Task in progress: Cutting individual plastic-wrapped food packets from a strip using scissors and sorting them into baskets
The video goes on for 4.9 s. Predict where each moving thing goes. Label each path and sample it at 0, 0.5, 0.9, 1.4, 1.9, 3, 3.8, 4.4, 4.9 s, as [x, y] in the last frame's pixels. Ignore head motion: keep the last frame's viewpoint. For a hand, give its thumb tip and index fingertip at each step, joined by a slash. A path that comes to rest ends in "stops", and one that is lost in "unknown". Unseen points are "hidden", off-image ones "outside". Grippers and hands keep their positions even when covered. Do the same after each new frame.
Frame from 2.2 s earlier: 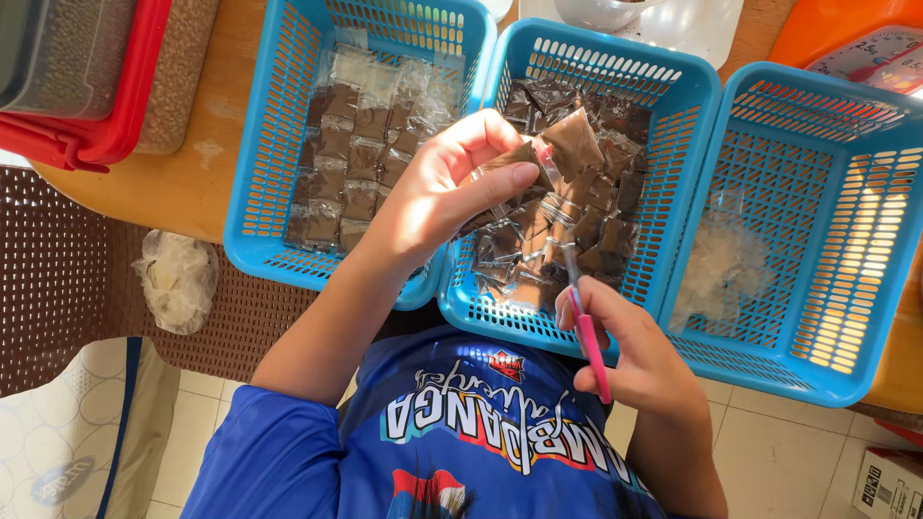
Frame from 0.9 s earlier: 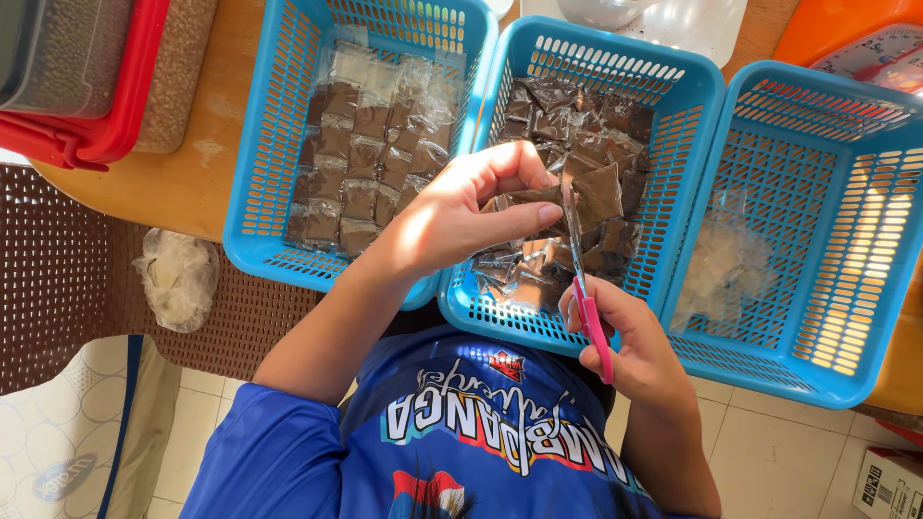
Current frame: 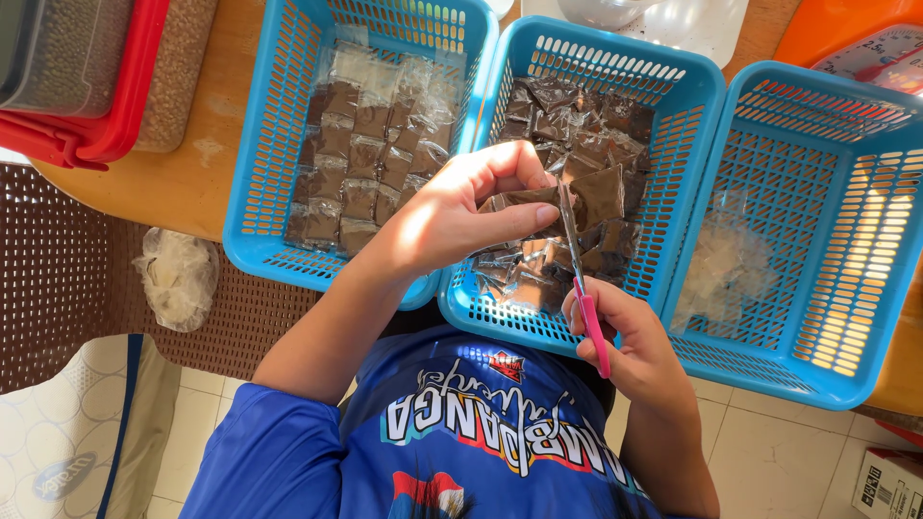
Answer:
pink-handled scissors: [581, 283] [579, 278] [577, 278] [653, 271] [687, 256] [581, 269] [580, 266] [578, 266] [658, 263]
strip of brown packets: [560, 199] [562, 196] [530, 200] [560, 233] [589, 233] [563, 176] [558, 174] [554, 180] [564, 228]
left hand: [557, 213]/[548, 206] [553, 211]/[545, 202] [550, 209]/[541, 200] [581, 236]/[589, 211] [567, 241]/[568, 224] [559, 184]/[552, 188] [564, 188]/[562, 180] [563, 194]/[565, 184] [580, 224]/[581, 207]
right hand: [572, 348]/[571, 334] [569, 332]/[577, 342] [565, 326]/[581, 344] [593, 315]/[581, 277] [625, 299]/[617, 252] [573, 341]/[566, 327] [568, 323]/[573, 335] [567, 321]/[572, 333] [596, 310]/[577, 279]

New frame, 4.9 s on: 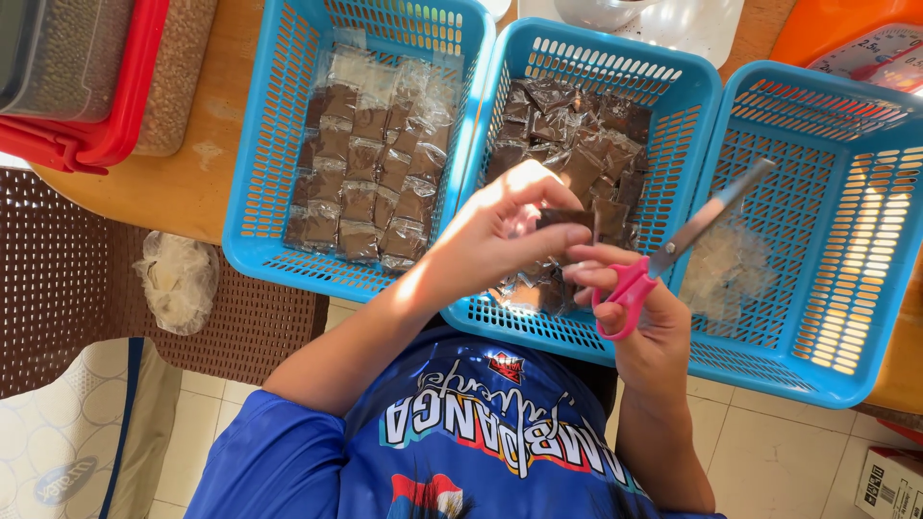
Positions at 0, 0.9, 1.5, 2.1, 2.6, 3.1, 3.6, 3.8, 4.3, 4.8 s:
pink-handled scissors: [659, 261] [642, 260] [574, 272] [573, 261] [575, 260] [577, 264] [595, 259] [670, 255] [816, 249] [776, 241]
strip of brown packets: [565, 226] [576, 174] [578, 170] [582, 175] [582, 171] [582, 178] [557, 195] [567, 215] [710, 235] [722, 255]
left hand: [581, 222]/[582, 206] [547, 189]/[544, 182] [545, 176]/[540, 184] [552, 182]/[553, 186] [548, 179]/[549, 183] [553, 189]/[553, 195] [558, 188]/[555, 193] [573, 217]/[571, 211] [476, 197]/[487, 167] [340, 189]/[351, 176]
right hand: [598, 308]/[579, 277] [616, 367]/[594, 294] [578, 354]/[562, 323] [556, 329]/[567, 321] [558, 317]/[571, 326] [561, 319]/[575, 331] [578, 304]/[586, 322] [605, 304]/[586, 276] [750, 274]/[740, 247] [751, 270]/[754, 293]

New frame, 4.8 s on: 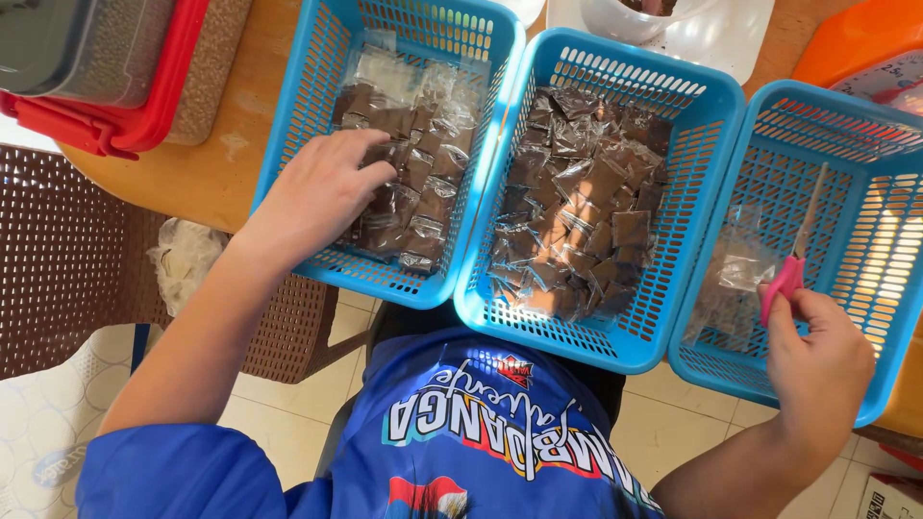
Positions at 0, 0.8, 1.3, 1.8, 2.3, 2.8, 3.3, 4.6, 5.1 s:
pink-handled scissors: [796, 259] [725, 263] [721, 230] [705, 232] [600, 293] [599, 286] [600, 287] [602, 285] [637, 275]
strip of brown packets: [355, 166] [557, 201] [626, 243] [594, 204] [582, 171] [591, 196] [590, 197] [587, 199] [581, 216]
left hand: [369, 189]/[381, 176] [524, 222]/[505, 230] [606, 275]/[603, 238] [596, 205]/[596, 212] [575, 194]/[561, 172] [583, 204]/[570, 192] [584, 206]/[576, 193] [585, 200]/[574, 187] [605, 214]/[594, 200]
right hand: [771, 288]/[772, 310] [691, 307]/[662, 277] [671, 288]/[647, 248] [648, 287]/[628, 269] [602, 391]/[575, 346] [593, 362]/[582, 344] [592, 351]/[592, 352] [587, 339]/[599, 354] [611, 326]/[604, 335]

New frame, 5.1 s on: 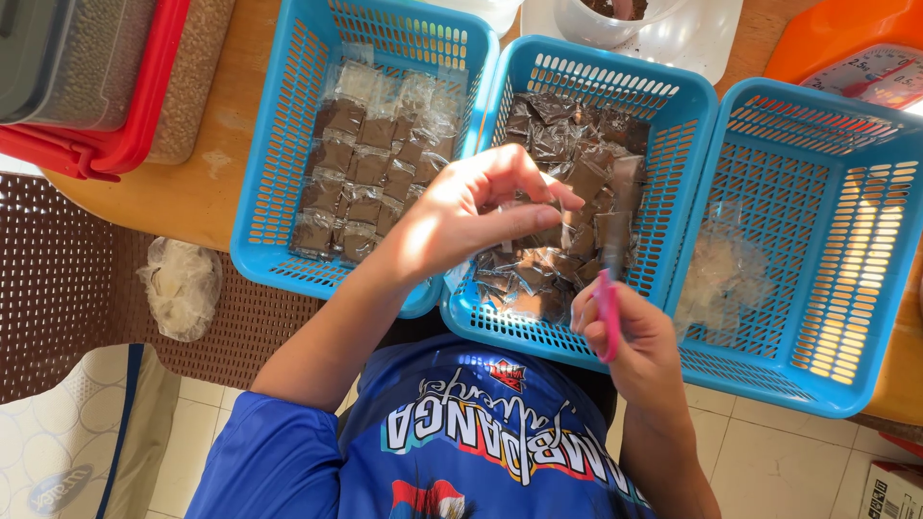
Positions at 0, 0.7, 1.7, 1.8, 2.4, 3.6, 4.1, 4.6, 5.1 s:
pink-handled scissors: [609, 275] [704, 252] [579, 285] [579, 285] [577, 284] [622, 273] [649, 257] [674, 254] [574, 284]
strip of brown packets: [537, 222] [577, 239] [548, 200] [547, 200] [547, 201] [539, 218] [571, 241] [576, 221] [552, 163]
left hand: [567, 218]/[558, 204] [564, 245]/[564, 228] [547, 208]/[546, 186] [549, 209]/[547, 188] [548, 207]/[548, 184] [561, 226]/[563, 203] [587, 243]/[602, 218] [559, 220]/[558, 210] [540, 171]/[540, 172]
right hand: [585, 327]/[580, 336] [635, 293]/[621, 251] [576, 359]/[565, 339] [573, 356]/[567, 341] [566, 340]/[575, 349] [596, 335]/[590, 339] [601, 298]/[589, 261] [620, 303]/[600, 274] [573, 375]/[552, 332]

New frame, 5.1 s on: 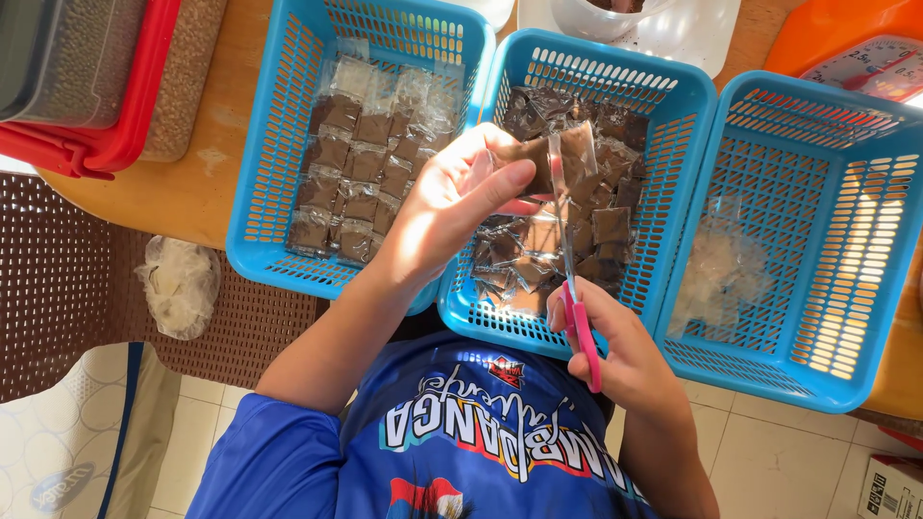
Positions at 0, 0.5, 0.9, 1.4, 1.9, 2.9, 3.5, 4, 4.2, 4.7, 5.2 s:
pink-handled scissors: [571, 281] [575, 266] [575, 267] [576, 269] [646, 260] [592, 289] [572, 275] [574, 269] [572, 270] [572, 277] [649, 259]
strip of brown packets: [548, 159] [558, 179] [558, 179] [555, 188] [561, 213] [558, 153] [578, 187] [581, 188] [582, 185] [582, 189] [559, 229]
left hand: [535, 167]/[536, 168] [552, 183]/[546, 187] [552, 184]/[549, 189] [561, 196]/[560, 192] [567, 208]/[566, 205] [525, 170]/[527, 163] [563, 197]/[561, 184] [556, 201]/[547, 197] [552, 198]/[545, 195] [555, 200]/[550, 199] [576, 227]/[565, 224]
right hand: [571, 372]/[550, 329] [571, 331]/[562, 330] [567, 326]/[566, 336] [568, 330]/[566, 338] [602, 309]/[580, 291] [580, 400]/[560, 323] [561, 356]/[552, 322] [564, 335]/[560, 327] [565, 332]/[566, 333] [561, 329]/[571, 341] [596, 309]/[578, 287]

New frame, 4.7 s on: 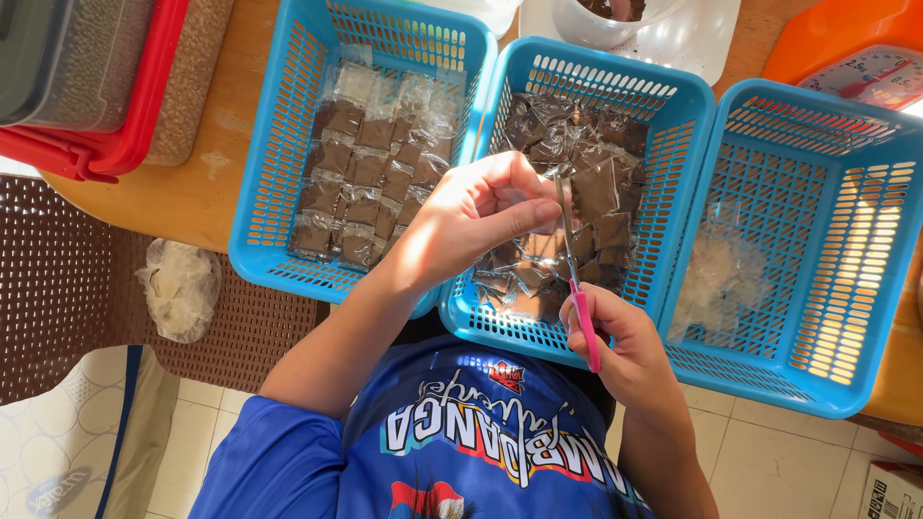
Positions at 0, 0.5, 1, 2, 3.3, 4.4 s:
pink-handled scissors: [574, 281] [650, 263] [797, 261] [780, 247] [686, 232] [575, 288]
strip of brown packets: [584, 193] [562, 233] [692, 253] [711, 258] hidden hidden
strip of brown packets: hidden hidden hidden [348, 171] [557, 217] [550, 195]
left hand: [558, 204]/[552, 204] [578, 231]/[567, 228] [492, 222]/[510, 200] [380, 217]/[381, 202] [569, 219]/[573, 209] [536, 193]/[524, 190]
right hand: [563, 333]/[572, 344] [598, 313]/[579, 291] [728, 287]/[719, 260] [763, 284]/[753, 272] [625, 280]/[609, 248] [577, 373]/[559, 346]

